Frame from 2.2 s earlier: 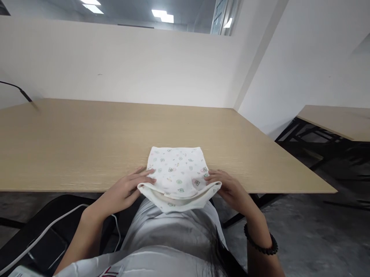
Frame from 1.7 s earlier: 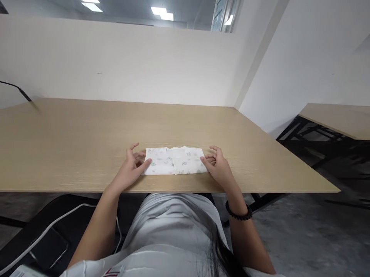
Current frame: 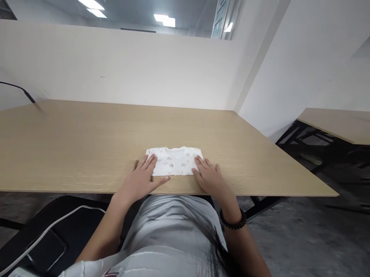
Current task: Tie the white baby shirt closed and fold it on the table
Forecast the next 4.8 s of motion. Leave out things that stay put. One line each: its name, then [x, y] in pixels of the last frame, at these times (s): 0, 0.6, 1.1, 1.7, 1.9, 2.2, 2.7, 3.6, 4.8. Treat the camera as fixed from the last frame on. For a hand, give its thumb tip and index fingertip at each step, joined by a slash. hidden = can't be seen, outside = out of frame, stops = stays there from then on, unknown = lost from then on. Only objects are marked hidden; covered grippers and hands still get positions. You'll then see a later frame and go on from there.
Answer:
white patterned baby shirt: [175, 162] [174, 180] [173, 189] [176, 254] [173, 258] [179, 256] [179, 238] [168, 229] [166, 236]
left hand: [168, 178]/[159, 158] [145, 192]/[159, 190] [144, 195]/[149, 193] [148, 243]/[167, 243] [171, 249]/[181, 246] [178, 245]/[183, 244] [185, 214]/[183, 217] [181, 207]/[181, 208] [175, 231]/[177, 227]
right hand: [193, 170]/[193, 158] [204, 197]/[197, 180] [204, 199]/[195, 194] [201, 245]/[186, 235] [184, 252]/[179, 246] [187, 234]/[187, 236] [190, 211]/[188, 212] [180, 201]/[176, 200] [188, 223]/[182, 225]

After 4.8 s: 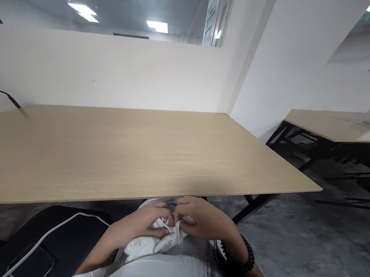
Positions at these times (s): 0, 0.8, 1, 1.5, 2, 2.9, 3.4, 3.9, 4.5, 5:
white patterned baby shirt: [162, 240] [171, 229] [171, 231] [156, 246] [153, 245] [154, 244] [166, 232] [170, 232] [177, 230] [178, 225]
left hand: [171, 234]/[173, 230] [184, 242]/[184, 228] [186, 246]/[186, 239] [188, 253]/[186, 243] [188, 259]/[183, 246] [181, 252]/[179, 245] [149, 218]/[150, 225] [154, 213]/[153, 218] [158, 214]/[169, 197] [147, 217]/[159, 213]
right hand: [183, 225]/[178, 228] [192, 237]/[196, 231] [196, 248]/[198, 242] [194, 249]/[190, 249] [194, 249]/[187, 249] [189, 244]/[184, 241] [216, 204]/[203, 201] [176, 218]/[171, 215] [199, 211]/[200, 208] [214, 200]/[221, 198]

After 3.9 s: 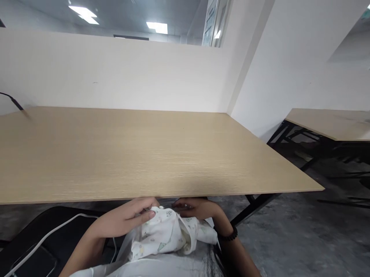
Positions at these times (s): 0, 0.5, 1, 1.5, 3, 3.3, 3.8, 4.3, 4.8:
white patterned baby shirt: [171, 232] [178, 230] [179, 225] [181, 217] [170, 164] stops
left hand: [155, 213]/[154, 219] [159, 215]/[170, 198] [148, 218]/[160, 214] unknown
right hand: [177, 219]/[172, 215] [199, 211]/[201, 208] [215, 200]/[222, 198] [241, 187]/[240, 187] [174, 144]/[179, 147] [173, 147]/[173, 149] stops

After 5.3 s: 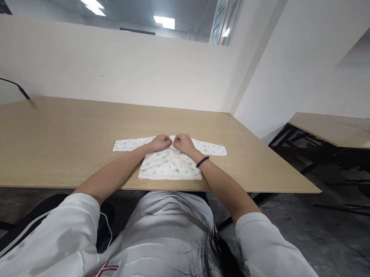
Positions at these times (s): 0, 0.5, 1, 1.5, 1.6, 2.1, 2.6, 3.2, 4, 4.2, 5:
left hand: [172, 144]/[168, 147] [172, 145]/[169, 146] [172, 145]/[169, 146] [172, 144]/[170, 145] [173, 144]/[171, 145] [172, 146]/[167, 147] [173, 153]/[170, 152] [172, 150]/[171, 151] [174, 150]/[169, 152] [172, 152]/[168, 151] [169, 167]/[171, 166]
right hand: [175, 144]/[174, 145] [176, 144]/[174, 145] [176, 144]/[175, 145] [176, 144]/[175, 145] [176, 144]/[174, 145] [171, 149]/[179, 148] [177, 150]/[181, 150] [175, 152]/[175, 151] [174, 151]/[177, 152] [174, 152]/[176, 152] [177, 163]/[176, 165]

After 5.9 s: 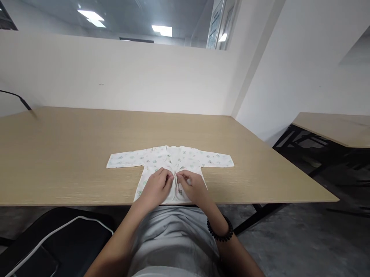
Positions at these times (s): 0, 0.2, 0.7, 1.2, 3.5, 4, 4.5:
white patterned baby shirt: [173, 170] [173, 170] [173, 170] [173, 170] [172, 178] [176, 143] [177, 167]
left hand: [172, 176]/[172, 182] [173, 176]/[173, 182] [174, 178]/[173, 182] [173, 178]/[172, 183] [124, 152]/[121, 153] [111, 136]/[104, 140] unknown
right hand: [178, 176]/[176, 182] [178, 177]/[176, 179] [177, 179]/[176, 179] [176, 181]/[175, 181] [228, 154]/[230, 156] [248, 145]/[248, 145] [240, 172]/[246, 176]

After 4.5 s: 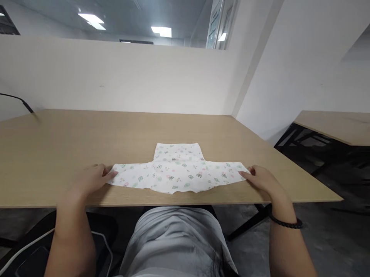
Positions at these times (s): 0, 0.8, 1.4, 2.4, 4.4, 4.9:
white patterned baby shirt: [178, 168] [178, 167] [178, 166] [179, 188] [181, 265] outside
right hand: [241, 172]/[248, 176] [219, 164]/[227, 148] [192, 173]/[188, 171] [215, 206]/[200, 194] outside/[237, 261] outside

